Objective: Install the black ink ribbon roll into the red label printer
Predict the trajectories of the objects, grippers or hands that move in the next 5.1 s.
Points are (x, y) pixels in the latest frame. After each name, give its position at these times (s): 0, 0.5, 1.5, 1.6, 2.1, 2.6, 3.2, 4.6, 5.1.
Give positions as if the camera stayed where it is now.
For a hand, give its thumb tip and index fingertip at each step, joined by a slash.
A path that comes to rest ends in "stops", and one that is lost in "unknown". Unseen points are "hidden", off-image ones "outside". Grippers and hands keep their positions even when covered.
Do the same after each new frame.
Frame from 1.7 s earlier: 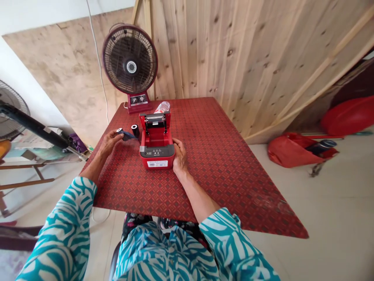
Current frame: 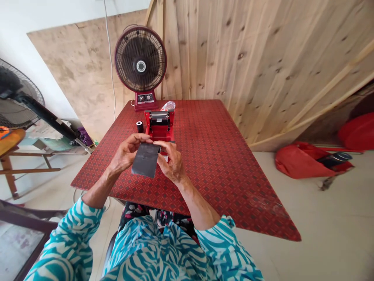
black ink ribbon roll: (148, 151) (145, 129) (177, 146) (172, 150) (151, 132) (158, 133) (158, 136) (157, 143) (158, 143)
left hand: (150, 153)/(149, 142) (150, 136)/(146, 129) (161, 155)/(170, 132) (162, 156)/(172, 140) (150, 138)/(152, 130) (157, 139)/(157, 135) (158, 141)/(157, 135) (143, 120)/(142, 119) (145, 101)/(151, 103)
right hand: (154, 154)/(151, 145) (177, 137)/(172, 134) (173, 142)/(164, 143) (169, 144)/(162, 145) (185, 131)/(179, 131) (182, 137)/(178, 136) (181, 138)/(176, 137) (162, 147)/(160, 150) (163, 153)/(159, 154)

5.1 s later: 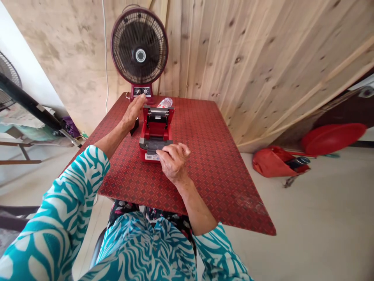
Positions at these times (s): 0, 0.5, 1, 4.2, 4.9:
black ink ribbon roll: (156, 141) hidden hidden (156, 135) (158, 129)
left hand: (144, 94)/(149, 97) (151, 131)/(150, 123) (145, 132)/(142, 123) (143, 141)/(145, 128) (153, 136)/(157, 137)
right hand: (161, 151)/(156, 152) (161, 153)/(155, 153) (172, 131)/(173, 127) (178, 139)/(172, 133) (177, 138)/(171, 134)

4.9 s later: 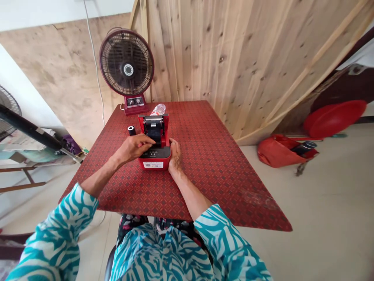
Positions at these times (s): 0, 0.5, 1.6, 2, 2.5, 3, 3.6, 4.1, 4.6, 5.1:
black ink ribbon roll: (154, 137) (152, 140) (119, 131) (116, 141) stops
black ink ribbon roll: (132, 132) (132, 132) (132, 132) (132, 132) (132, 132) (132, 132) (120, 129) (147, 141) (151, 137) (152, 143)
left hand: (149, 145)/(154, 145) (152, 144)/(155, 142) (117, 135)/(117, 129) (116, 140)/(112, 135) (117, 141)/(115, 134) unknown

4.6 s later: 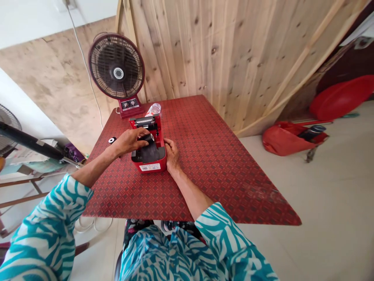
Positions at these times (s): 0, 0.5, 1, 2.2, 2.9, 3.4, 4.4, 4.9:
black ink ribbon roll: (146, 139) (149, 144) (150, 146) (150, 146) (145, 153) hidden hidden hidden
left hand: (146, 144)/(149, 137) (149, 147)/(153, 143) (135, 146)/(137, 144) (128, 134)/(129, 128) (126, 133)/(130, 125) (138, 147)/(134, 134) (137, 151)/(139, 138) (136, 155)/(138, 139)
right hand: (166, 144)/(162, 140) (166, 144)/(162, 140) (167, 141)/(163, 138) (151, 144)/(151, 150) (151, 164)/(150, 166) (153, 168)/(149, 166) (166, 143)/(164, 136) unknown

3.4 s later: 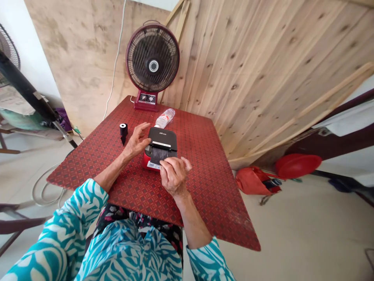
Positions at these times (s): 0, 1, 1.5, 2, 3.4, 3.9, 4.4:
left hand: (150, 141)/(150, 126) (148, 144)/(151, 132) (146, 147)/(152, 133) (147, 148)/(154, 132) (155, 139)/(158, 137) (158, 142)/(163, 140) (160, 141)/(166, 136)
right hand: (163, 166)/(160, 163) (175, 147)/(175, 140) unknown

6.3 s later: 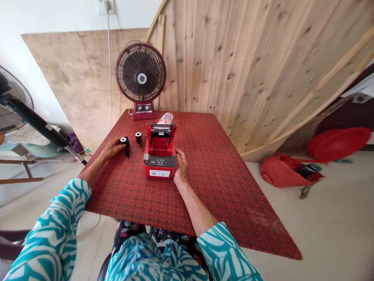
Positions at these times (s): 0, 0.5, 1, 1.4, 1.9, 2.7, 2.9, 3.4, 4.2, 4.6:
black ink ribbon roll: (124, 144) (132, 155) (134, 168) (146, 174) (151, 174) (163, 148) (163, 149) (163, 152) (161, 160) (161, 160)
left hand: (127, 145)/(126, 141) (130, 150)/(139, 147) (126, 164)/(141, 150) (141, 161)/(154, 152) (145, 165)/(157, 149) (161, 148)/(164, 146) (161, 149)/(165, 147) (162, 152)/(166, 153) (155, 153)/(156, 154) (157, 154)/(157, 154)
right hand: (177, 154)/(173, 150) (177, 154)/(173, 150) (177, 154)/(173, 150) (176, 154)/(173, 150) (176, 154)/(173, 149) (176, 154)/(172, 149) (176, 154)/(172, 149) (176, 154)/(172, 149) (171, 153)/(170, 148) (166, 154)/(162, 154)

